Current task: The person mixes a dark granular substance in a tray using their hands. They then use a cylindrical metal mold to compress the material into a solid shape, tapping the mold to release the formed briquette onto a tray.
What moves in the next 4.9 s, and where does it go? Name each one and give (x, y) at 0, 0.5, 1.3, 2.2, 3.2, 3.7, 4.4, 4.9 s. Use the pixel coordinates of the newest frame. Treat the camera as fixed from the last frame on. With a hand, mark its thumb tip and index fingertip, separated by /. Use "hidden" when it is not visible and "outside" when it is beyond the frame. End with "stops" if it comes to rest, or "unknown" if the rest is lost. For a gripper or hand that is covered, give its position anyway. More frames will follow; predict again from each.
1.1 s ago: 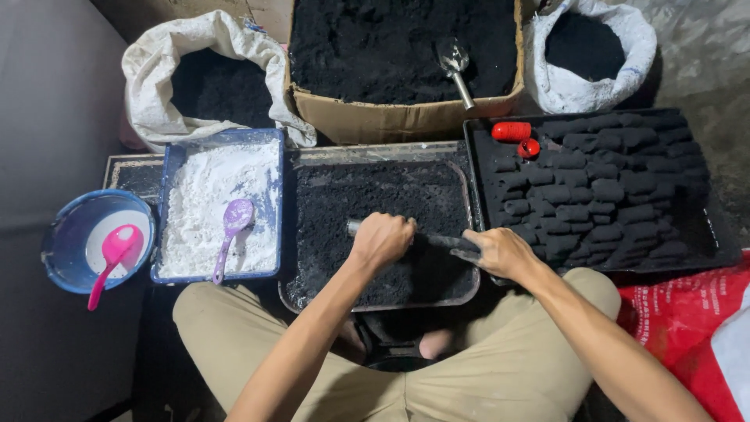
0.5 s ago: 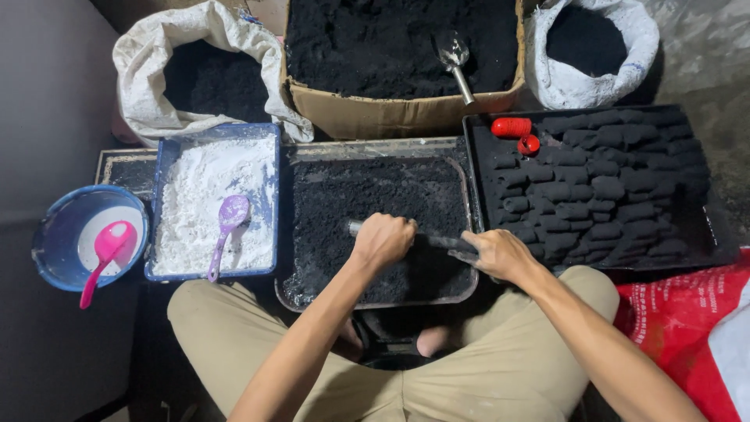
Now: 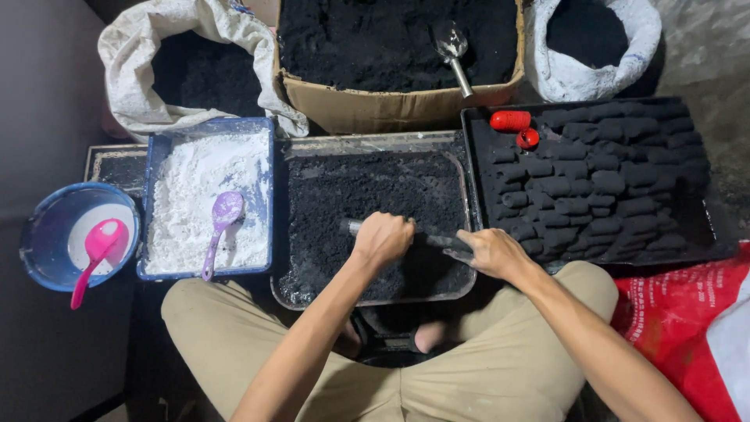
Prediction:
cylindrical metal mold with dark plunger rod: (402, 236) (402, 237) (402, 234) (391, 209) (376, 207) (378, 208) (380, 208) (384, 203)
left hand: (409, 227)/(406, 228) (409, 229)/(405, 233) (399, 260)/(412, 215) (340, 248)/(339, 212) (388, 249)/(387, 207) (364, 246)/(341, 207) (392, 238)/(384, 225) (368, 245)/(358, 229)
right hand: (472, 259)/(459, 235) (459, 259)/(455, 237) (443, 249)/(441, 230) (422, 228)/(426, 212) (400, 233)/(405, 211) (412, 231)/(415, 212) (406, 243)/(412, 219) (425, 221)/(428, 204)

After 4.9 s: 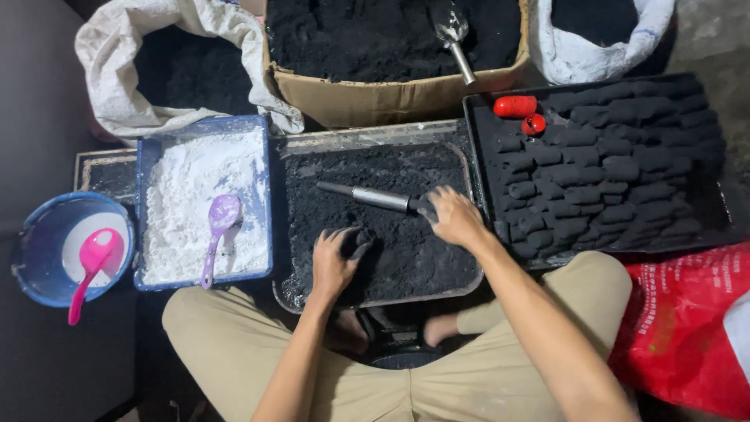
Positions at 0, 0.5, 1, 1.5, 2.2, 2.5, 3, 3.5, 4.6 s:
cylindrical metal mold with dark plunger rod: (384, 200) (386, 170) (382, 161) stops
left hand: (369, 245)/(359, 230) (368, 245)/(359, 228) (373, 246)/(358, 222) (369, 250)/(367, 231) (366, 252)/(366, 231) (363, 250)/(363, 232) (352, 238)/(349, 213) (349, 242)/(329, 206) (345, 237)/(343, 216)
right hand: (428, 216)/(430, 198) (437, 183)/(429, 162) (418, 175)/(419, 165) (370, 245)/(370, 226) (370, 240)/(372, 228) (376, 233)/(377, 225) (416, 203)/(413, 197) (387, 229)/(403, 193) (388, 233)/(381, 226)

